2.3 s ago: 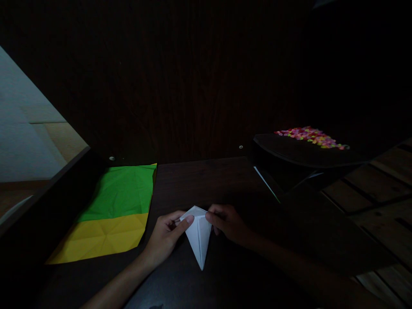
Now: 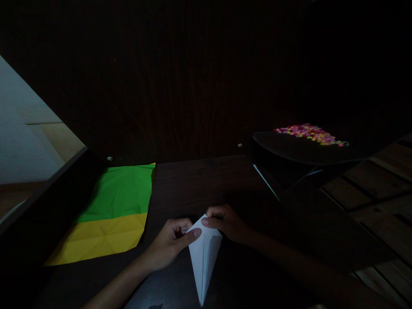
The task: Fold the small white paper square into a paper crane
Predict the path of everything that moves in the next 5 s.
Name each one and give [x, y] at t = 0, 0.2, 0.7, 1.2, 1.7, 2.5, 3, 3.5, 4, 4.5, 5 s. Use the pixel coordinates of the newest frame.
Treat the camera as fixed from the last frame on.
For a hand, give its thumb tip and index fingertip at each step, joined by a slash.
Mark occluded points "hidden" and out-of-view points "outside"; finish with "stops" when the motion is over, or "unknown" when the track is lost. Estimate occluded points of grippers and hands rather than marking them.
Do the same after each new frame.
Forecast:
small white origami paper: [204, 252] [204, 254] [206, 257] [199, 239] [196, 231] [201, 228] [200, 220] [200, 212] [200, 211] [200, 209] [199, 212]
left hand: [201, 230]/[190, 244] [202, 230]/[191, 244] [203, 233]/[192, 248] [196, 220]/[193, 233] [187, 211]/[187, 220] [186, 218]/[190, 225] [185, 213]/[184, 221] [187, 209]/[186, 214] [186, 207]/[182, 198] [185, 211]/[190, 206] [183, 219]/[191, 208]
right hand: [202, 221]/[212, 229] [202, 221]/[212, 229] [204, 219]/[213, 230] [204, 220]/[210, 226] [206, 220]/[212, 223] [208, 216]/[213, 222] [212, 205]/[217, 212] [213, 198]/[214, 204] [211, 198]/[211, 201] [213, 199]/[209, 194] [211, 203]/[205, 198]

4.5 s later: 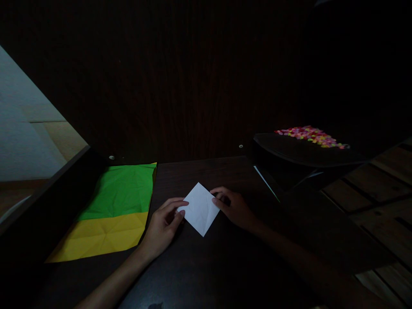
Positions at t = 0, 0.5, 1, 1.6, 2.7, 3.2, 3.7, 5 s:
small white origami paper: [201, 209] [200, 212] [200, 212] [201, 213] [200, 218] [199, 221] [200, 223] [200, 225]
left hand: [186, 211]/[190, 206] [184, 219]/[192, 208] [187, 224]/[193, 204] [189, 221]/[191, 204] [181, 218]/[188, 201] [179, 219]/[189, 201] [181, 220]/[191, 203] [187, 213]/[187, 201]
right hand: [214, 199]/[209, 194] [212, 203]/[206, 198] [213, 206]/[204, 204] [216, 211]/[203, 202] [211, 227]/[203, 202] [216, 218]/[202, 203] [216, 215]/[203, 205] [209, 207]/[205, 201]

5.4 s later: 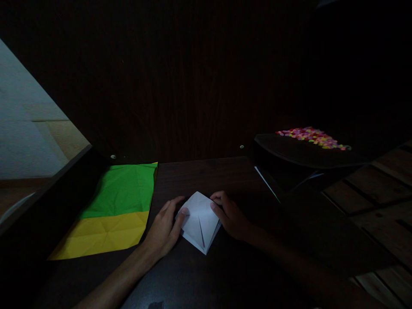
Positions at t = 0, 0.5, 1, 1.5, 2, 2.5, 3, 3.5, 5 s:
left hand: [184, 209]/[185, 198] [181, 208]/[185, 200] [185, 211]/[187, 200] [185, 210]/[183, 212] [188, 212]/[183, 219] [188, 211]/[186, 220] [178, 219]/[185, 219] [183, 218]/[187, 216] [184, 220]/[189, 217]
right hand: [212, 204]/[211, 201] [213, 202]/[213, 201] [214, 203]/[213, 202] [224, 213]/[216, 208] [220, 211]/[211, 206] [217, 211]/[209, 206] [217, 213]/[208, 206] [215, 212]/[208, 206] [211, 214]/[207, 206]

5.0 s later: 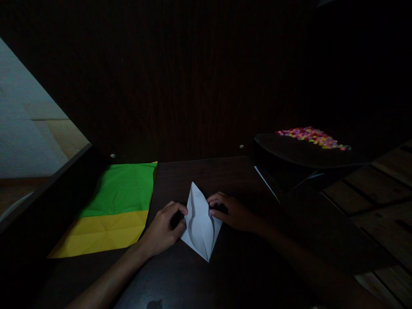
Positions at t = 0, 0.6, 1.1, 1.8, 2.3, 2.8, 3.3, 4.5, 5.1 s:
small white origami paper: [201, 224] [201, 224] [201, 225] [201, 225] [201, 226] [201, 227] [202, 227] [208, 232] [211, 234]
left hand: [183, 219]/[188, 216] [184, 218]/[189, 216] [186, 218]/[190, 216] [190, 220]/[192, 216] [192, 222]/[193, 223] [196, 227]/[194, 222] [201, 236]/[195, 221] [204, 250]/[205, 223] [206, 253]/[211, 224]
right hand: [211, 213]/[206, 205] [209, 215]/[206, 206] [209, 214]/[206, 205] [208, 215]/[205, 206] [208, 215]/[204, 206] [208, 215]/[204, 205] [207, 215]/[204, 204] [212, 205]/[210, 203] [216, 200]/[213, 200]

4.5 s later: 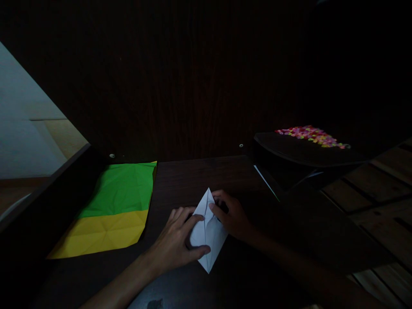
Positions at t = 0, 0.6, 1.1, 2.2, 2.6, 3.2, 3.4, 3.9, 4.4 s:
small white origami paper: [209, 231] [212, 233] [211, 233] [205, 225] [207, 227] [208, 234] [208, 235] [211, 239] [212, 238]
left hand: [204, 250]/[205, 222] [206, 252]/[211, 223] [206, 252]/[211, 223] [201, 238]/[202, 215] [202, 240]/[207, 218] [203, 245]/[209, 224] [204, 246]/[210, 227] [205, 260]/[212, 232] [204, 269]/[213, 233]
right hand: [212, 204]/[210, 202] [216, 199]/[213, 200] [216, 195]/[214, 197] [209, 213]/[208, 196] [208, 215]/[212, 211] [202, 215]/[209, 222] [203, 213]/[207, 219] [209, 204]/[207, 210] [215, 191]/[213, 198]

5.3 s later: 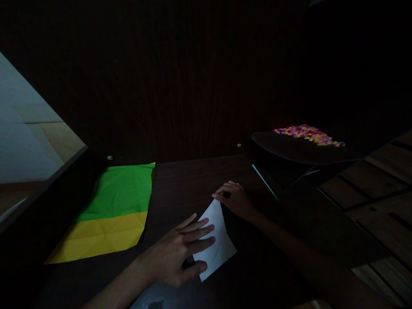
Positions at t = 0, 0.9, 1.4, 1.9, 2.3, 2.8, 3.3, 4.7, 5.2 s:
small white origami paper: [214, 240] [202, 218] [201, 217] [201, 217] [201, 217] [204, 217] stops
left hand: [202, 270]/[220, 243] [203, 242]/[202, 212] [203, 243]/[198, 215] [203, 241]/[200, 214] [201, 241]/[199, 210] [201, 243]/[208, 214] [201, 247]/[211, 221] unknown
right hand: [213, 194]/[215, 197] [206, 212]/[199, 208] [206, 211]/[208, 210] [207, 212]/[206, 211] [206, 213]/[198, 202] [205, 215]/[197, 198] [206, 213]/[199, 196] [207, 203]/[202, 189] [208, 197]/[205, 184]

